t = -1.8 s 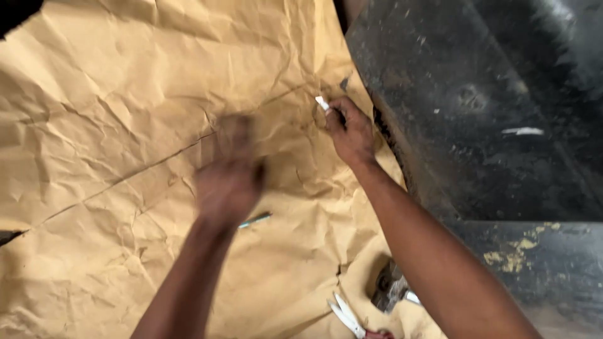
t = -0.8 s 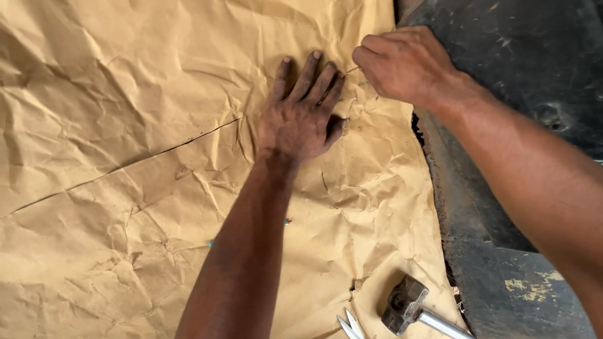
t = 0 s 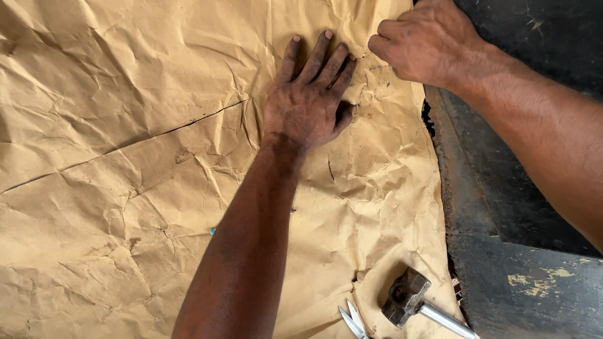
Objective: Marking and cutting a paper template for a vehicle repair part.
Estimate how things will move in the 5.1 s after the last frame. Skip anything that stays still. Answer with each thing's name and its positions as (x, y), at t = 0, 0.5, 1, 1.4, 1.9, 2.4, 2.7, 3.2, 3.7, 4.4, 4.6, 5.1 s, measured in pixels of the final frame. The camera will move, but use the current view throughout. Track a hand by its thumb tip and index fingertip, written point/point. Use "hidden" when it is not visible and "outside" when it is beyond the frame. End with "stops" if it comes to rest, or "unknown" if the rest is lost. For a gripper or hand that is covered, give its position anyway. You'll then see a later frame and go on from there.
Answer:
green utility knife: hidden hidden hidden hidden (400, 88) (395, 84) (399, 70) (388, 67) stops
left hand: (355, 106)/(350, 56) (354, 106)/(350, 56) (355, 105)/(351, 55) (357, 106)/(353, 55) (360, 105)/(358, 54) (361, 106)/(363, 54) (357, 105)/(359, 54) stops
right hand: (398, 49)/(393, 44) (409, 56)/(400, 40) (422, 54)/(417, 48) (440, 47)/(427, 38) (397, 96)/(405, 81) (402, 69)/(394, 71) (409, 53)/(398, 59) (400, 48)/(386, 58) (394, 48)/(387, 59) (395, 50)/(383, 58) (397, 46)/(386, 55) (398, 50)/(389, 53)

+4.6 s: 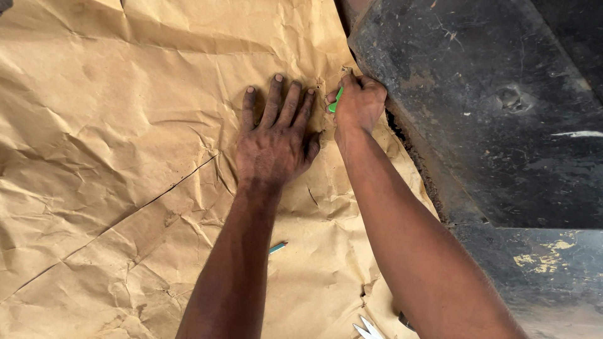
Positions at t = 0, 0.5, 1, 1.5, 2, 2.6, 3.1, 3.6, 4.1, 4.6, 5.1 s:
green utility knife: (340, 92) (341, 95) (342, 91) (343, 99) (342, 92) (342, 97) (343, 101) (342, 103) (343, 99) (338, 95) (338, 120)
left hand: (321, 136)/(309, 92) (322, 138)/(309, 92) (321, 138)/(309, 93) (321, 139)/(309, 94) (321, 138)/(309, 93) (319, 141)/(310, 93) (318, 141)/(309, 93) (317, 141)/(308, 92) (317, 141)/(308, 93) (317, 140)/(308, 92) (310, 123)/(289, 77)
right hand: (346, 74)/(338, 84) (348, 77)/(340, 82) (350, 70)/(340, 74) (348, 80)/(341, 87) (350, 68)/(339, 85) (350, 75)/(341, 85) (348, 82)/(342, 90) (346, 86)/(343, 95) (350, 80)/(344, 90) (343, 74)/(335, 79) (337, 122)/(341, 118)

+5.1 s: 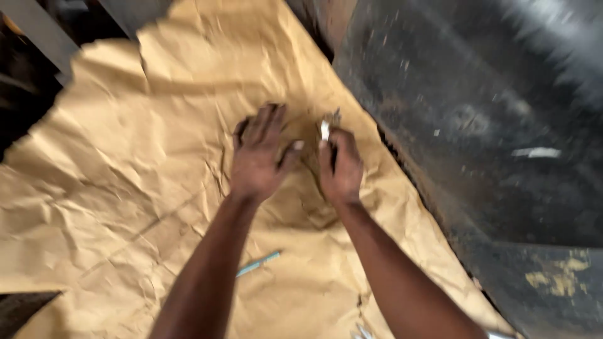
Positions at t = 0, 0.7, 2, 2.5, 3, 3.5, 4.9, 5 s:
green utility knife: (327, 139) (324, 138) hidden (291, 165) (335, 134) (332, 126) (320, 135) (321, 134)
brown paper piece with ragged edge: (137, 146) (159, 125) (142, 126) (144, 120) (156, 125) (162, 120) (159, 127) (154, 124)
left hand: (300, 144)/(280, 106) (169, 89)/(118, 67) (158, 62)/(132, 38) (179, 53)/(146, 21) (300, 86)/(310, 41) (330, 86)/(325, 77) (290, 65)/(294, 56) (290, 63)/(295, 55)
right hand: (327, 141)/(330, 137) (323, 143)/(329, 143) (303, 152)/(308, 149) (291, 165)/(290, 155) (332, 138)/(335, 135) (336, 128)/(335, 125) (320, 138)/(323, 136) (321, 137)/(323, 134)

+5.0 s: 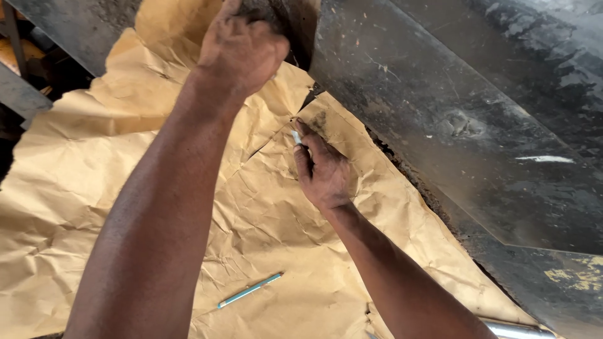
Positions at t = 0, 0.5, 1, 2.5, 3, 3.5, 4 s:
green utility knife: (299, 141) (307, 152) (300, 148) (305, 123) (293, 112) hidden hidden
left hand: (257, 67)/(262, 57) (264, 55)/(264, 46) (276, 151)/(267, 124) (284, 152)/(276, 118) (283, 160)/(277, 129) stops
right hand: (299, 145)/(301, 140) (312, 135)/(308, 133) (299, 132)/(303, 129) (310, 120)/(306, 110) (310, 105)/(300, 100) (300, 107)/(291, 102) (308, 107)/(295, 102)

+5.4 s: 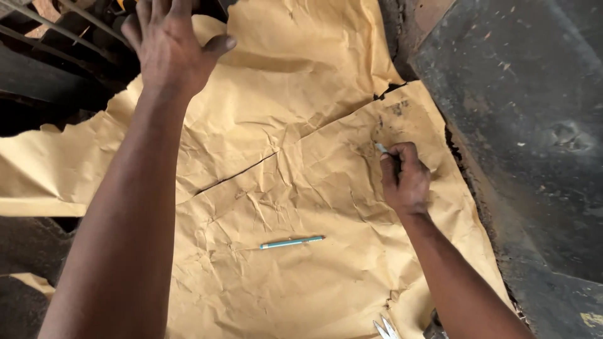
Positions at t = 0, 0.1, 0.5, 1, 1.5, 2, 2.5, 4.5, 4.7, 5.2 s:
brown paper piece with ragged edge: (212, 104) (214, 101) (215, 93) (219, 93) (219, 89) (215, 90) (211, 90) (104, 80) (104, 80) (67, 133)
left hand: (234, 48)/(194, 4) (248, 35)/outside (249, 24)/outside (236, 18)/outside (231, 9)/outside unknown

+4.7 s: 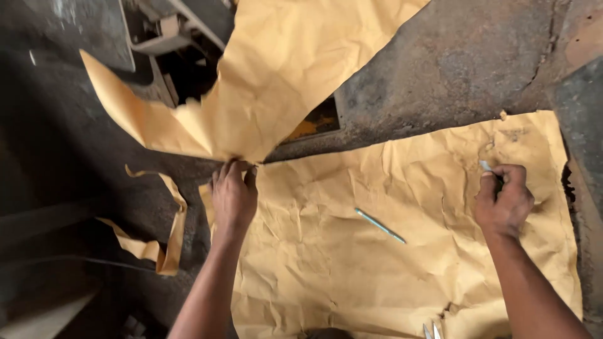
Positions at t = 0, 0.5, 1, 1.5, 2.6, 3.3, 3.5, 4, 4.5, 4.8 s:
green utility knife: (494, 174) (495, 173) (493, 173) (494, 175) (495, 175) (258, 167) (262, 165) (245, 153) (222, 138) (227, 89)
brown paper piece with ragged edge: (269, 71) (264, 87) (260, 81) (263, 73) (266, 86) (266, 86) (266, 86) (267, 90) (218, 95) (235, 58)
left hand: (253, 169)/(246, 165) (263, 159)/(252, 152) (261, 158)/(253, 154) (260, 153)/(254, 157) (266, 182)/(230, 167) (259, 189)/(247, 169) stops
right hand: (487, 172)/(496, 174) (488, 170)/(496, 173) (486, 170)/(495, 169) (486, 170)/(496, 168) (489, 173)/(498, 171) (259, 169)/(261, 167) (263, 165)/(264, 163) (277, 157)/(274, 154) (221, 141)/(219, 134) (229, 88)/(227, 87)

